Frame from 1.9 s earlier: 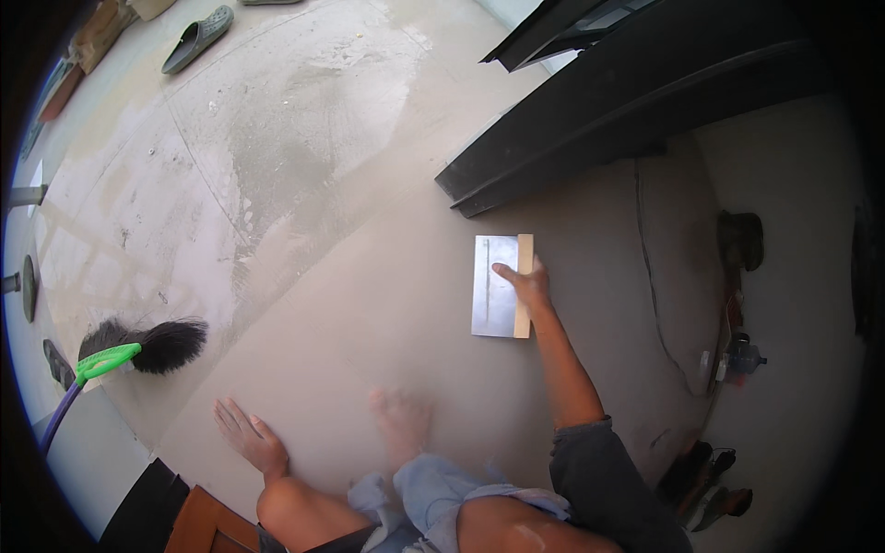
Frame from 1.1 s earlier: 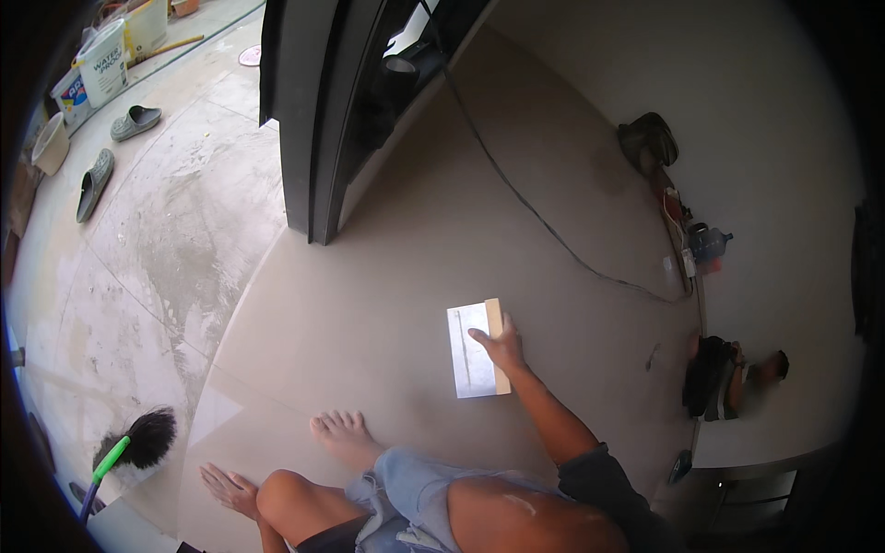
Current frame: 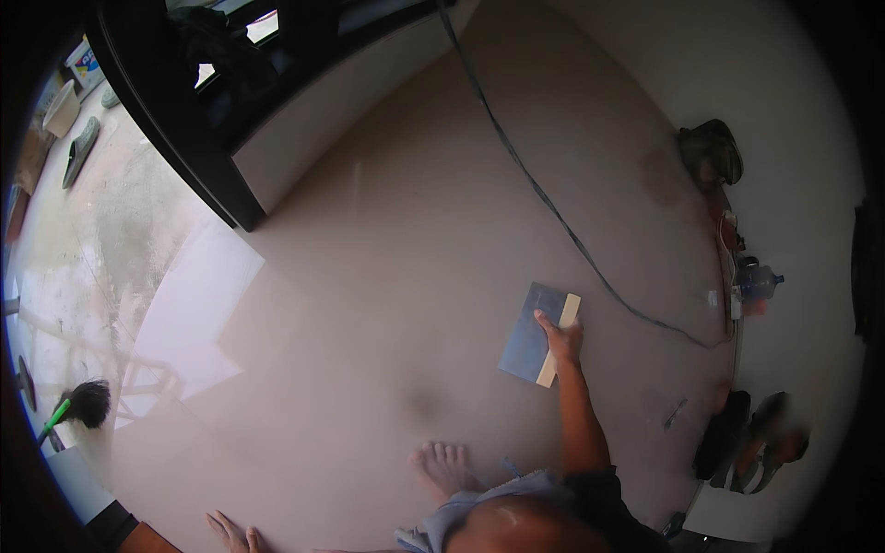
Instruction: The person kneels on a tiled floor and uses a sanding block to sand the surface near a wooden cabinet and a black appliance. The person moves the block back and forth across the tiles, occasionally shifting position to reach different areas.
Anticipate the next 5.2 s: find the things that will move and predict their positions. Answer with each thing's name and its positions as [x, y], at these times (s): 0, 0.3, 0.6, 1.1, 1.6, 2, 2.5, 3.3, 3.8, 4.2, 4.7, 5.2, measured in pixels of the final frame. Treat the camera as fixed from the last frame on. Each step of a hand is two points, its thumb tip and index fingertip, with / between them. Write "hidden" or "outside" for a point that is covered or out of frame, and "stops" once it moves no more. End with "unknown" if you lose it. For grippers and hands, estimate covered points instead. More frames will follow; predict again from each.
metal scraper with wooden handle: [541, 335] [531, 336] [526, 344] [530, 341] [538, 336] [539, 329] [542, 328] [539, 326] [515, 359] [614, 391] [586, 365] [597, 259]
left hand: [259, 524]/[219, 507] [261, 519]/[212, 498] [258, 516]/[200, 489] [242, 506]/[196, 478] [246, 505]/[198, 475] [249, 506]/[200, 474] [253, 503]/[200, 468] [234, 504]/[192, 474] [272, 430]/[244, 406] [423, 340]/[436, 301] [534, 293]/[552, 268] [492, 223]/[470, 191]
right hand: [528, 315]/[554, 314] [523, 314]/[557, 313] [529, 325]/[556, 312] [513, 345]/[509, 308] [517, 337]/[519, 303] [527, 332]/[521, 295] [528, 333]/[522, 296] [539, 307]/[553, 291] [522, 335]/[547, 327] [629, 376]/[632, 373] [594, 345]/[592, 344] [598, 241]/[608, 235]

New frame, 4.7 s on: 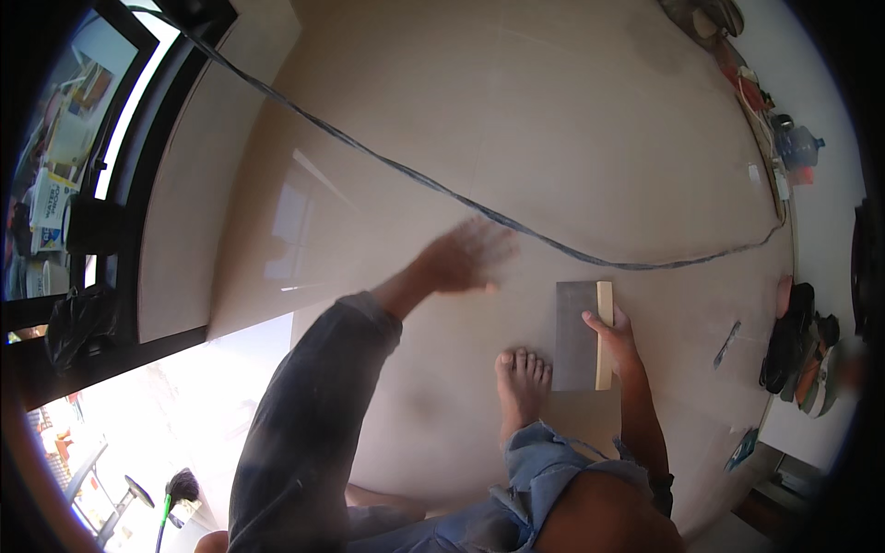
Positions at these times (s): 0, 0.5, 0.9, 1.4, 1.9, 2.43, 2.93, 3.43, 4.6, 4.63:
metal scraper with wooden handle: [584, 336] [577, 193] [553, 164] [556, 168] [529, 196] [528, 205] [533, 204] [542, 199] [503, 257] [501, 264]
long black twisted power cable: [442, 189] [442, 189] [490, 130] [502, 108] [501, 97] [502, 92] [503, 96] [508, 90] [460, 153] [460, 155]
left hand: [493, 271]/[510, 232] [395, 227]/[362, 198] [485, 113]/[485, 135] [499, 97]/[491, 125] [503, 77]/[497, 113] [507, 74]/[496, 111] [504, 75]/[495, 112] [511, 83]/[508, 114] [422, 126]/[425, 132] [416, 129]/[420, 133]
right hand: [587, 313]/[592, 303] [570, 171]/[587, 153] [523, 157]/[540, 125] [520, 169]/[530, 132] [512, 185]/[521, 140] [507, 202]/[520, 157] [508, 210]/[522, 163] [512, 224]/[521, 177] [476, 263]/[486, 213] [472, 273]/[479, 223]

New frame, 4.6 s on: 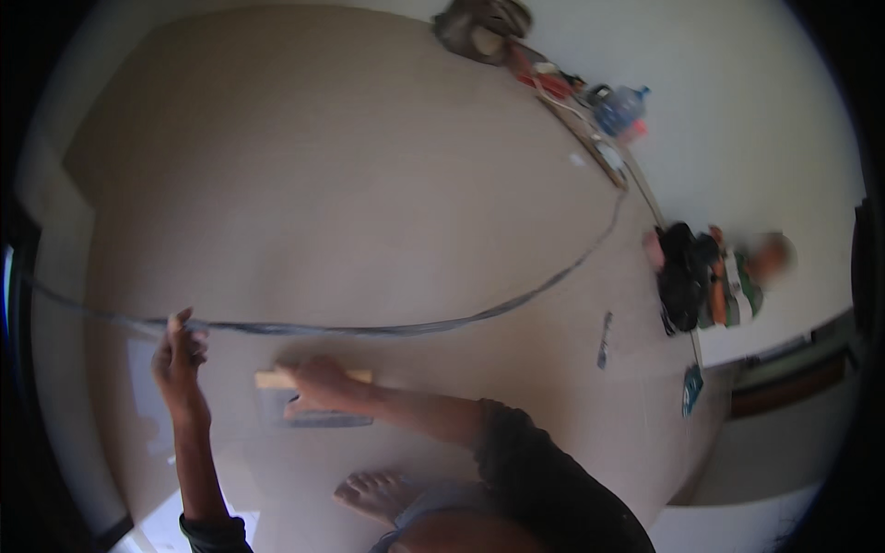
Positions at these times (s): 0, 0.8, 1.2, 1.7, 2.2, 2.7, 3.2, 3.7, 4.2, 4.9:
metal scraper with wooden handle: [315, 398] [323, 362] [321, 353] [318, 360] [420, 368] [349, 441] [370, 271] [363, 280] [446, 394] [463, 237]
long black twisted power cable: [221, 328] [219, 287] [202, 288] [195, 286] [204, 305] [213, 312] [187, 284] [179, 265] [231, 336] [179, 357]
left hand: [173, 322]/[187, 314] [197, 284]/[214, 299] [192, 276]/[217, 300] [189, 277]/[211, 294] [189, 301]/[207, 309] [205, 295]/[221, 302] [186, 263]/[222, 284] [163, 270]/[201, 278] [216, 322]/[237, 314] [261, 397]/[249, 376]
right hand: [292, 417]/[281, 366] [292, 381]/[293, 332] [296, 377]/[298, 329] [293, 371]/[300, 325] [399, 367]/[419, 333] [338, 451]/[342, 408] [338, 259]/[363, 227] [337, 269]/[358, 229] [426, 394]/[449, 347] [440, 221]/[480, 199]

